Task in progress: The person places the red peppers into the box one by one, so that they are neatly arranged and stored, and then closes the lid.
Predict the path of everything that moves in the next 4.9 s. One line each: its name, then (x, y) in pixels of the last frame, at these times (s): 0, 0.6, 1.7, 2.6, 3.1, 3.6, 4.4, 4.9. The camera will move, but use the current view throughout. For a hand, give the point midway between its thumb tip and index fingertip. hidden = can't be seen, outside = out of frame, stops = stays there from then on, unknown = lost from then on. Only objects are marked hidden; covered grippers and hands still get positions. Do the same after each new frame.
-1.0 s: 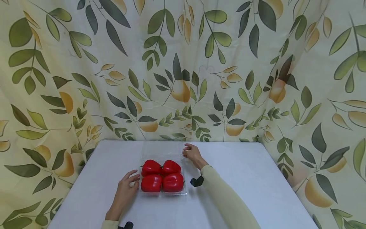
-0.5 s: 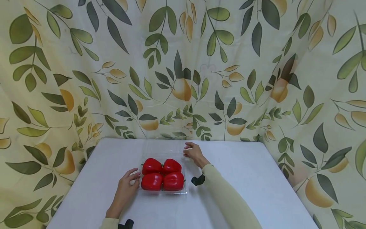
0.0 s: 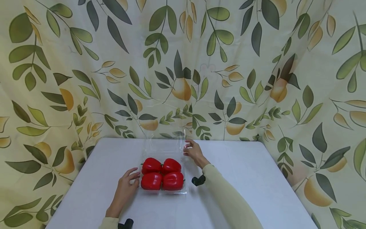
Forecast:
left hand: (147, 175) (147, 174) (147, 175) (143, 154) (143, 142) (145, 135) (144, 142) (143, 146)
right hand: (191, 145) (192, 146) (192, 147) (192, 149) (192, 151) (193, 152) (198, 148) (195, 152)

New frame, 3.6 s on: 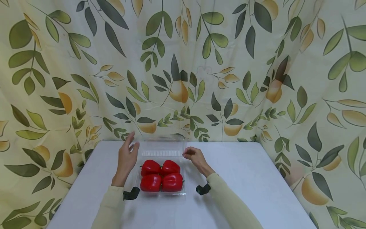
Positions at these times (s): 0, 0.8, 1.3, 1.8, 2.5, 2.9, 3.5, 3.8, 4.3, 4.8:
clear plastic hinged box lid: (161, 141) (160, 143) (161, 146) (161, 149) (162, 157) (162, 161) (164, 163) stops
left hand: (143, 137) (142, 144) (141, 148) (141, 154) (145, 162) (145, 166) (145, 170) (145, 172) (146, 174) (146, 175)
right hand: (191, 153) (196, 149) (192, 153) (191, 154) (192, 159) (191, 163) (191, 167) (192, 168) stops

